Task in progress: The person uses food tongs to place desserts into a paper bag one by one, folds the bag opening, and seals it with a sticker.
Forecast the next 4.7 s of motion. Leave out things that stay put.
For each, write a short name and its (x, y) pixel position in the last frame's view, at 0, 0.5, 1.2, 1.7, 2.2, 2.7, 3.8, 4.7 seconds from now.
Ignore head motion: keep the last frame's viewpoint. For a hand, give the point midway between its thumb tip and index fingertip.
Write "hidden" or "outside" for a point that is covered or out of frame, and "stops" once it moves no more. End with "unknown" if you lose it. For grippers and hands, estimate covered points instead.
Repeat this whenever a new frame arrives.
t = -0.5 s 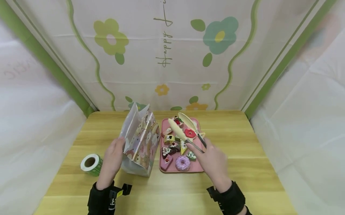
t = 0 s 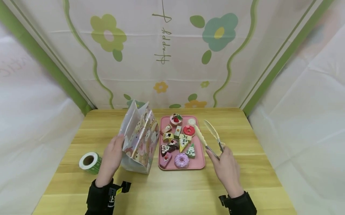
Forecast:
cream-tipped food tongs: (211, 142) (213, 152) (204, 162) (205, 161) (202, 157) (203, 157) (206, 155) (205, 150)
green cake slice: (191, 152) (191, 152) (193, 148) (196, 146) (196, 145) (196, 144) (200, 141) (196, 135)
right hand: (215, 152) (216, 164) (211, 172) (211, 172) (207, 170) (208, 169) (212, 167) (209, 164)

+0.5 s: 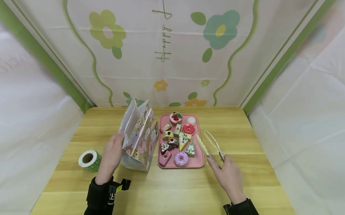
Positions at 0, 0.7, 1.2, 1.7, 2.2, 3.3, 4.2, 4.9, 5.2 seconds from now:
cream-tipped food tongs: (212, 150) (204, 160) (204, 160) (202, 156) (202, 155) (206, 153) (205, 149) (202, 140) (197, 132)
green cake slice: (190, 150) (193, 147) (196, 144) (195, 143) (196, 142) (199, 139) (196, 133) (192, 123) (186, 115)
right hand: (215, 163) (211, 170) (210, 171) (206, 168) (207, 168) (211, 166) (209, 163) (207, 155) (202, 148)

